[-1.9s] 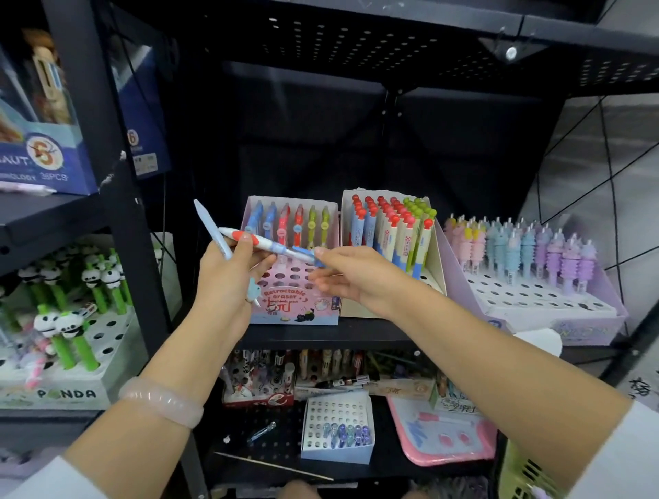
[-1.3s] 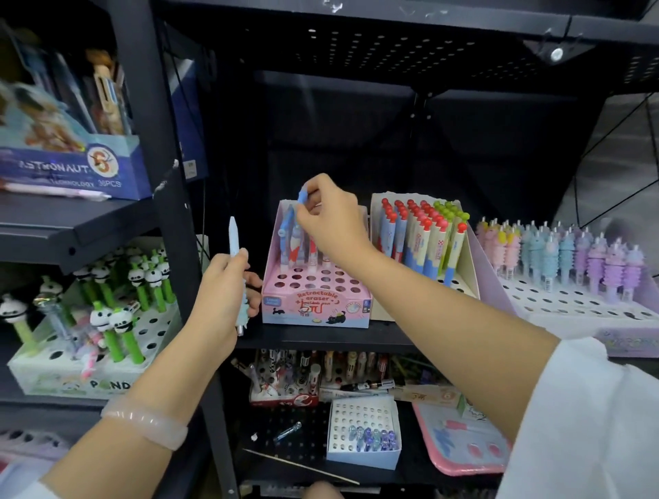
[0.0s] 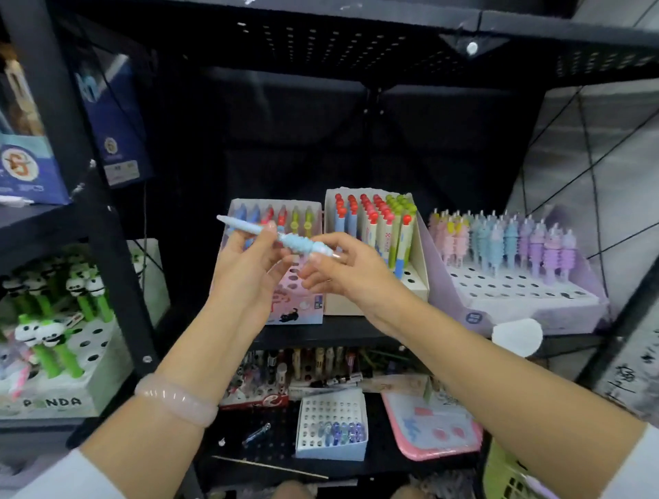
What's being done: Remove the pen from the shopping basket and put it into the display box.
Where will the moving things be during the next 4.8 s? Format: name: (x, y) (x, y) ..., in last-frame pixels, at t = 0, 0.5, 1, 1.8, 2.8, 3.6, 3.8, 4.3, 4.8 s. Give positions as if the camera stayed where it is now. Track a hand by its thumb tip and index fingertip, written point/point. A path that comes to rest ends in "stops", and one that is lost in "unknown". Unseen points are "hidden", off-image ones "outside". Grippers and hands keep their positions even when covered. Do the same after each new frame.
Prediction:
light blue unicorn pen: (278, 238) (515, 220) (526, 238) (534, 258) hidden hidden hidden hidden hidden
bunch of green and pastel pens: hidden hidden hidden outside outside outside outside outside (578, 358)
green ball-top pen: hidden hidden hidden hidden hidden hidden hidden (649, 483) (544, 357)
pink unicorn pen: hidden hidden hidden hidden hidden hidden outside (632, 493) (525, 387)
green and white ball-top pen: hidden hidden hidden hidden hidden hidden outside (608, 414) (520, 313)
red and blue ball-top pen: hidden hidden hidden outside outside outside outside outside (524, 485)
left hand: (274, 221)/(276, 224) (469, 261)/(468, 252) (482, 263)/(492, 250) (578, 341)/(596, 328) outside outside outside outside/(638, 434) (556, 343)/(564, 343)
right hand: (306, 257)/(302, 246) (538, 199)/(524, 210) (521, 222)/(525, 226) (578, 284)/(559, 285) outside outside outside (586, 393)/(573, 369) (551, 268)/(535, 256)

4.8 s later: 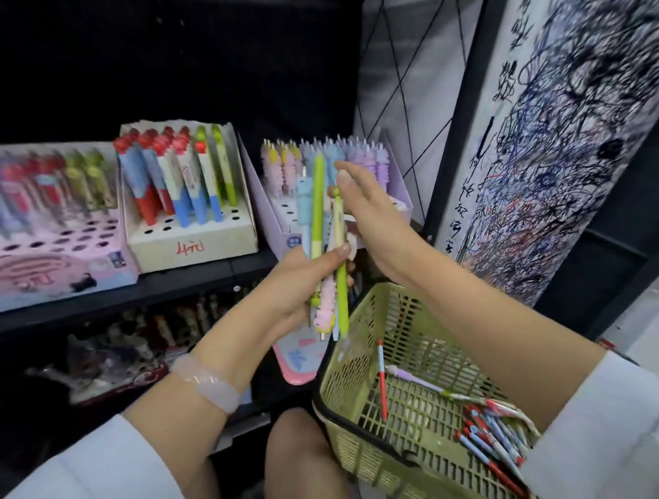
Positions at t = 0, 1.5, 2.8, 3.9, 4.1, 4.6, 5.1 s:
bunch of green and pastel pens: (323, 252) (37, 212) (48, 205) (221, 179) stops
green ball-top pen: (340, 262) (237, 146) hidden hidden hidden hidden hidden
light blue unicorn pen: hidden hidden (108, 223) (349, 149) (353, 154) (346, 165) (341, 162)
pink unicorn pen: (326, 293) (110, 251) (119, 246) (244, 236) (249, 232) (245, 233) (250, 230)
green and white ball-top pen: (317, 226) (70, 190) (78, 187) (231, 179) stops
left hand: (349, 247)/(354, 246) (105, 205)/(123, 210) (124, 202)/(133, 200) (255, 201)/(252, 212) (260, 200)/(257, 210) (257, 198)/(257, 208) (259, 197)/(260, 202)
right hand: (333, 176)/(326, 168) (235, 121)/(244, 122) (130, 169)/(129, 181) (343, 127)/(360, 136) (347, 132)/(364, 144) (344, 155)/(355, 138) (348, 173)/(331, 148)

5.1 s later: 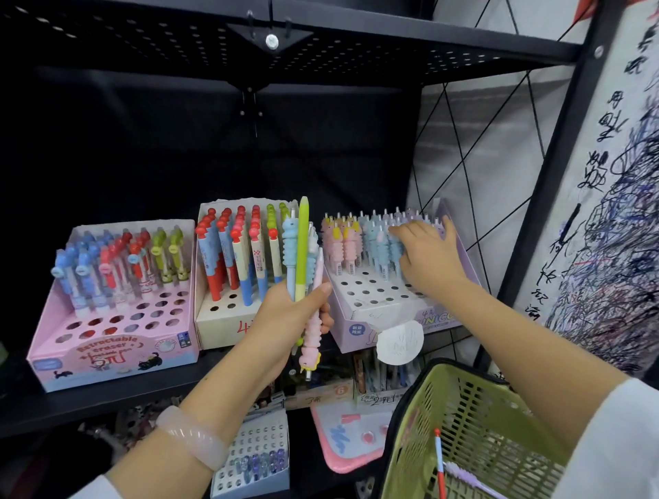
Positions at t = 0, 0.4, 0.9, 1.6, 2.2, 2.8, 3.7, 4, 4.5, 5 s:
bunch of green and pastel pens: (305, 280) (301, 283) (291, 287) (313, 289) (295, 279) (285, 276) (286, 276) (288, 281) (292, 280) (314, 274)
pink unicorn pen: (314, 317) (312, 323) (302, 327) (325, 327) (318, 304) (363, 240) (370, 238) (361, 245) stops
light blue unicorn pen: hidden hidden hidden hidden (296, 269) (296, 280) (296, 282) (299, 285) (303, 286) (382, 239)
light blue unicorn pen: hidden hidden hidden hidden hidden (273, 262) (272, 265) (275, 268) (280, 268) (309, 269)
green and white ball-top pen: (302, 262) (297, 266) (285, 270) (310, 273) (286, 269) (285, 276) (283, 274) (286, 278) (289, 278) (317, 276)
left hand: (326, 283)/(326, 287) (323, 280)/(326, 290) (316, 283)/(321, 293) (336, 287)/(341, 291) (313, 269)/(322, 264) (308, 279)/(312, 287) (304, 285)/(314, 292) (310, 288)/(318, 295) (315, 287)/(322, 289) (337, 289)/(338, 296)
right hand: (410, 250)/(393, 224) (313, 251)/(308, 254) (300, 250)/(288, 267) (401, 228)/(407, 231) (363, 287)/(349, 259) (364, 224)/(364, 226) (371, 216)/(380, 216) (361, 230)/(367, 226) (364, 228)/(354, 196) (393, 218)/(384, 227)

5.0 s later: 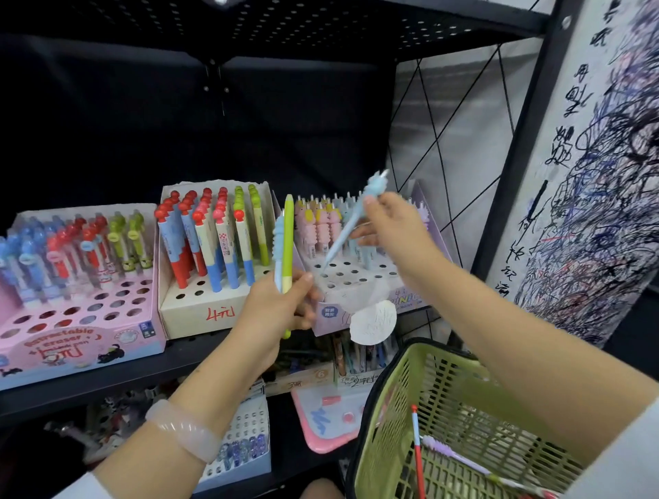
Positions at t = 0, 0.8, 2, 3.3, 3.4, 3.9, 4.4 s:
light blue unicorn pen: (353, 219) (379, 232) (380, 239) stops
light blue unicorn pen: (278, 252) (273, 246) (409, 199) (393, 229) stops
green and white ball-top pen: (287, 259) (283, 258) (288, 250) (288, 261) (288, 262) (286, 258) (242, 267)
left hand: (309, 272)/(310, 279) (274, 251)/(294, 266) (287, 258)/(300, 261) (289, 266)/(294, 273) (290, 267)/(295, 274) (282, 261)/(298, 266) (223, 248)/(248, 265)
right hand: (365, 197)/(356, 207) (376, 224)/(383, 231) (404, 173)/(417, 184) (394, 223)/(397, 217) (396, 224)/(400, 199) (393, 223)/(387, 183) (260, 258)/(250, 253)

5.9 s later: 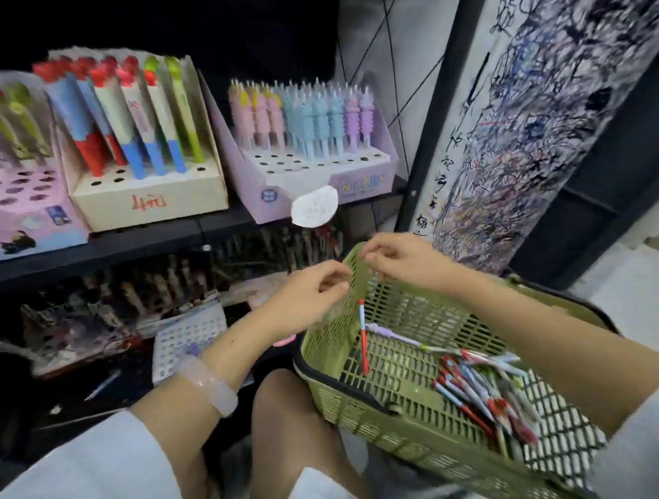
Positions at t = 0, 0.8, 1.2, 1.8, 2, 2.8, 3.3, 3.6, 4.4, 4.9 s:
bunch of red and blue pens: (468, 389) (470, 377) (459, 371) (381, 276) (353, 260) outside outside outside outside outside
red and clear retractable pen: hidden hidden hidden hidden hidden (67, 147) outside outside outside outside
blue, white and red retractable pen: hidden hidden hidden hidden hidden (68, 263) outside outside outside outside
left hand: (347, 282)/(357, 274) (400, 331)/(405, 326) (397, 321)/(407, 321) (387, 290)/(392, 284) (365, 270)/(365, 280) (80, 219)/(77, 241) outside outside outside outside
right hand: (365, 255)/(358, 259) (449, 400)/(437, 362) (434, 370)/(423, 345) (362, 239)/(364, 200) (353, 217)/(353, 177) (60, 138)/(66, 127) outside outside outside outside

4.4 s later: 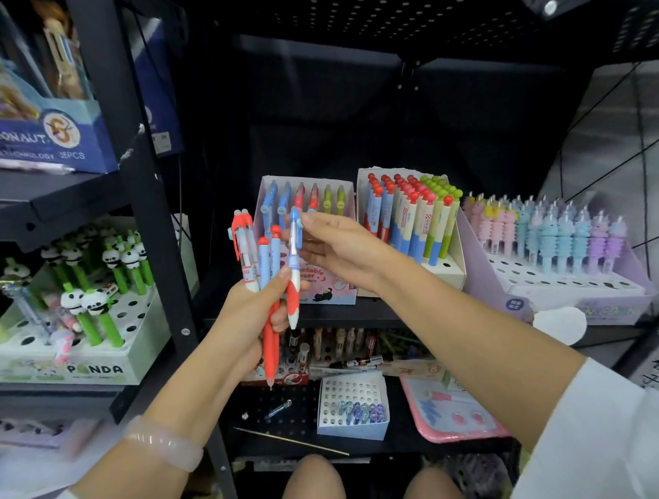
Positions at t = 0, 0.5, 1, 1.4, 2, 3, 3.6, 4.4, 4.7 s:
bunch of red and blue pens: (266, 283) (230, 285) (257, 280) (315, 276) (329, 266) (316, 250) (319, 255) hidden hidden
blue, white and red retractable pen: (295, 268) (268, 222) (282, 216) hidden hidden hidden hidden hidden hidden
red and blue ball-top pen: (276, 273) (244, 274) (273, 275) (410, 202) (390, 214) hidden hidden hidden hidden
red and blue ball-top pen: (266, 307) (237, 309) (264, 306) (321, 304) (336, 294) (405, 208) (378, 227) hidden hidden
red and clear retractable pen: hidden hidden hidden hidden hidden hidden (328, 254) (314, 224) (315, 209)
red and white retractable pen: (246, 259) (215, 262) (244, 254) (308, 256) (323, 250) (315, 251) (312, 256) (280, 257) (258, 265)
left hand: (289, 267)/(304, 287) (256, 266)/(251, 282) (283, 264)/(282, 273) (338, 262)/(327, 282) (349, 256)/(343, 270) (334, 259)/(333, 251) (332, 262)/(344, 262) (303, 258)/(311, 263) (282, 273)/(281, 286)
right hand: (299, 219)/(284, 222) (269, 198)/(276, 192) (269, 247)/(274, 268) (423, 173)/(426, 183) (391, 194)/(401, 192) (409, 182)/(411, 192) (371, 230)/(390, 255) (321, 192)/(322, 190) (318, 183)/(321, 178)

